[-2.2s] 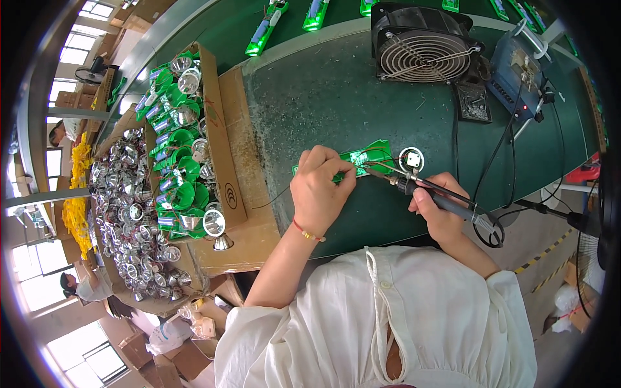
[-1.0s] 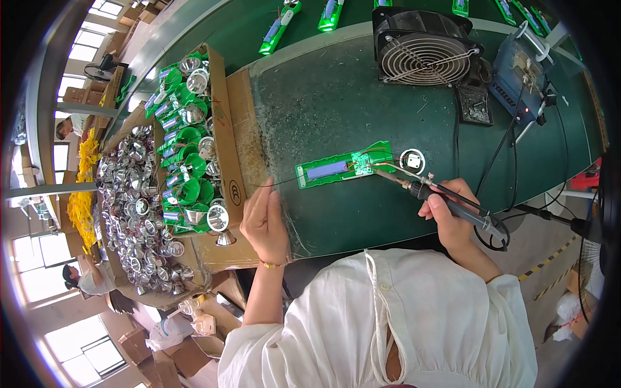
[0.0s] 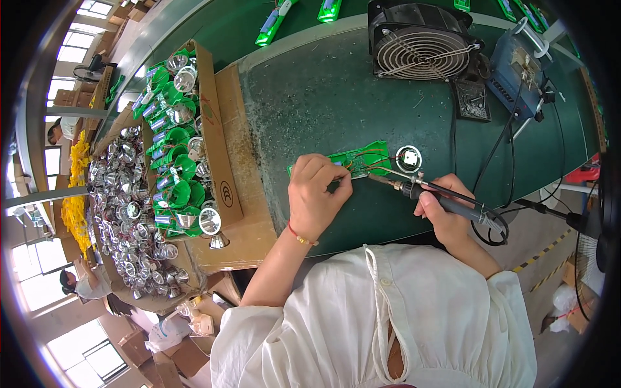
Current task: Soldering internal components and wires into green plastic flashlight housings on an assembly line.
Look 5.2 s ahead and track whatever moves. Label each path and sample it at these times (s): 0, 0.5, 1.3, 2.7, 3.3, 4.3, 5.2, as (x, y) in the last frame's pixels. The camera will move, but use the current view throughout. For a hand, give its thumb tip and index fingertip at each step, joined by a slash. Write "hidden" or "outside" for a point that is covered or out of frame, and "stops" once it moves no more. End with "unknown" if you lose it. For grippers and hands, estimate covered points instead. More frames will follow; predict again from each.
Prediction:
soldering iron: (437, 199) (435, 198) (500, 177) (466, 166) (472, 174) (474, 171) (448, 180)
green flashlight housing with reflector: (346, 163) (346, 163) (346, 164) (258, 23) stops
green flashlight housing with reflector: hidden hidden hidden hidden hidden (334, 153) (346, 132)
green flashlight housing with reflector: hidden hidden hidden hidden hidden (334, 181) (356, 186)
right hand: (422, 193)/(426, 189) (419, 191)/(424, 188) (491, 164)/(498, 159) (460, 168)/(464, 163) (461, 162)/(463, 158) (466, 160)/(467, 157) (435, 175)/(439, 168)

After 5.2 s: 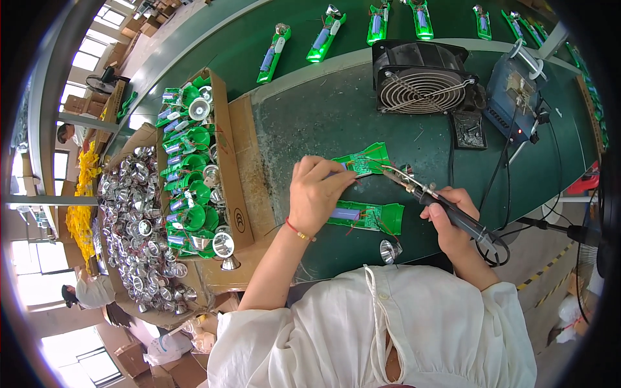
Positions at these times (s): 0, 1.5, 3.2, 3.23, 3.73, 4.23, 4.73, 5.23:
soldering iron: (444, 208) (431, 190) (444, 198) (444, 198) (454, 200) (447, 202) (439, 194) (439, 201)
left hand: (348, 180)/(350, 173) (346, 174)/(344, 173) (341, 173)/(339, 168) (340, 173)/(339, 168) (307, 176)/(307, 165) (343, 168)/(343, 162) (355, 176)/(355, 172) (358, 181)/(356, 181)
right hand: (432, 204)/(437, 197) (415, 181)/(418, 182) (430, 189)/(431, 186) (431, 189)/(432, 187) (438, 188)/(439, 187) (432, 192)/(434, 190) (423, 187)/(427, 185) (424, 192)/(427, 192)

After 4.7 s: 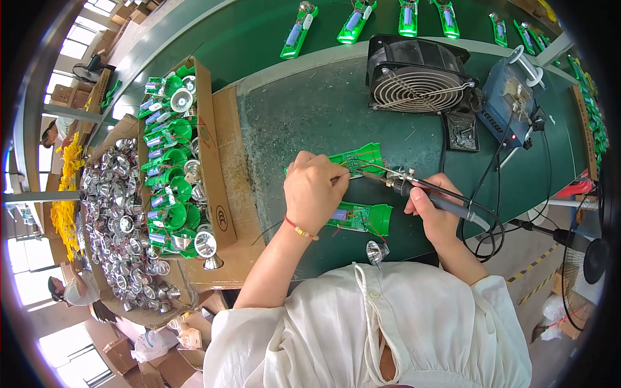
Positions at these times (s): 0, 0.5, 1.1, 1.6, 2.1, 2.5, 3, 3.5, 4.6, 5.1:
soldering iron: (429, 197) (429, 204) (429, 206) (432, 204) (446, 189) (439, 186) (439, 184) (456, 215) (439, 227) (409, 235)
green flashlight housing with reflector: (343, 163) (344, 166) (345, 167) (348, 166) (301, 127) (241, 57) (265, 53) stops
green flashlight housing with reflector: (353, 216) (353, 216) (353, 216) (353, 216) (353, 216) (353, 216) (339, 213) (353, 201) stops
left hand: (342, 174)/(342, 170) (345, 179)/(343, 179) (346, 180)/(343, 180) (343, 180)/(340, 182) (283, 154)/(279, 126) (248, 79)/(231, 58) (312, 238)/(322, 188) (335, 201)/(341, 190) (338, 201)/(341, 196) (347, 209)/(349, 202)
right hand: (413, 189)/(416, 187) (413, 194)/(417, 193) (413, 195)/(417, 195) (419, 196)/(422, 194) (434, 175)/(434, 176) (429, 173)/(430, 175) (428, 170)/(428, 171) (444, 200)/(444, 199) (428, 218)/(430, 213) (403, 234)/(397, 207)

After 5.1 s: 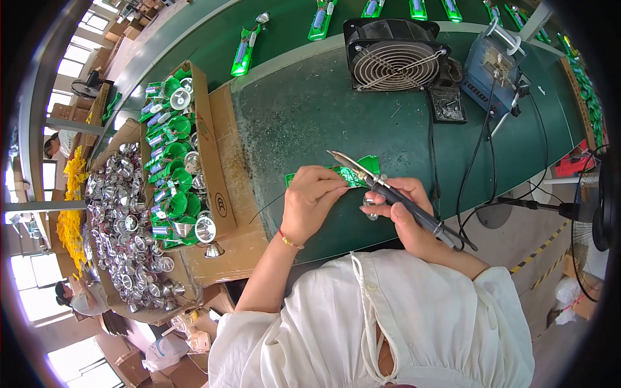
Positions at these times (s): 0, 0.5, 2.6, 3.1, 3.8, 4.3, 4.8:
soldering iron: (403, 205) (419, 219) (420, 196) (425, 216) (426, 206) (430, 200) (446, 184)
green flashlight housing with reflector: (342, 175) (339, 177) (337, 181) (338, 175) (337, 177) (336, 178) (246, 42)
left hand: (341, 188)/(342, 181) (336, 184)/(334, 182) (327, 198)/(330, 190) (335, 186)/(334, 184) (335, 185)/(335, 185) (336, 186)/(336, 186) (320, 193)/(320, 165)
right hand: (397, 203)/(388, 179) (399, 215)/(406, 205) (413, 192)/(412, 177) (405, 214)/(411, 206) (407, 202)/(412, 197) (413, 195)/(417, 190) (434, 173)/(435, 172)

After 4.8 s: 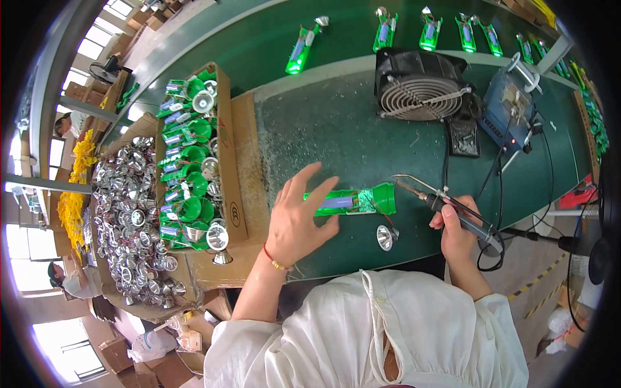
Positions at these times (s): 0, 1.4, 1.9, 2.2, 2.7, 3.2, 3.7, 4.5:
soldering iron: (455, 214) (454, 204) (436, 198) (455, 197) (474, 200) (472, 203) (471, 211) (470, 212)
green flashlight housing with reflector: hidden hidden hidden hidden (321, 148) (323, 162) (323, 162) (331, 186)
green flashlight housing with reflector: hidden hidden hidden hidden (310, 174) (329, 189) (333, 231) (333, 231)
green flashlight housing with reflector: hidden hidden hidden hidden (312, 189) (328, 200) (346, 235) (344, 256)
left hand: (333, 212)/(337, 185) (199, 103)/(211, 67) (174, 107)/(175, 81) (223, 103)/(227, 72) (358, 182)/(374, 153) (332, 210)/(332, 179) (351, 243)/(343, 210) (314, 201)/(319, 174)
right hand: (445, 203)/(445, 202) (441, 191)/(443, 192) (424, 185)/(425, 186) (443, 183)/(443, 186) (466, 184)/(462, 184) (465, 188)/(462, 187) (464, 197)/(462, 195) (462, 198)/(460, 196)

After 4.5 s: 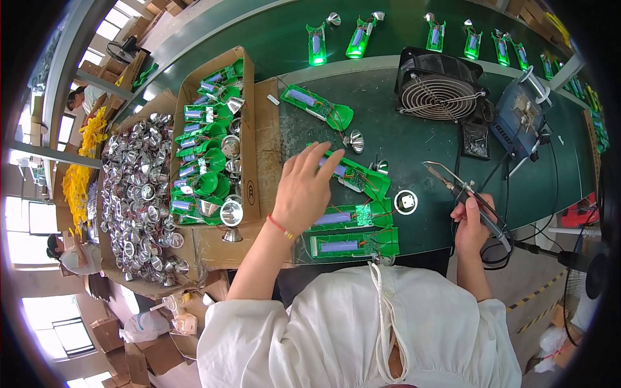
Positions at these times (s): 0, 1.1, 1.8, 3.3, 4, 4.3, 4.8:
soldering iron: (478, 211) (481, 197) (482, 203) (484, 207) (489, 202) (491, 200) (466, 195)
green flashlight housing with reflector: (317, 107) (317, 107) (317, 107) (380, 158) (353, 129) (353, 129) (361, 137)
green flashlight housing with reflector: (351, 174) (338, 192) (338, 192) (338, 192) (346, 181) (382, 166) (350, 168)
small white plastic piece: (273, 99) hidden (312, 97) hidden hidden hidden hidden
left hand: (334, 186)/(342, 160) (302, 95)/(290, 92) (298, 91)/(308, 78) (339, 153)/(340, 146) (350, 199)/(346, 164) (373, 190)/(370, 149) (351, 150)/(355, 122)
right hand: (472, 197)/(470, 195) (476, 182)/(473, 183) (476, 189)/(473, 188) (479, 194)/(477, 193) unknown

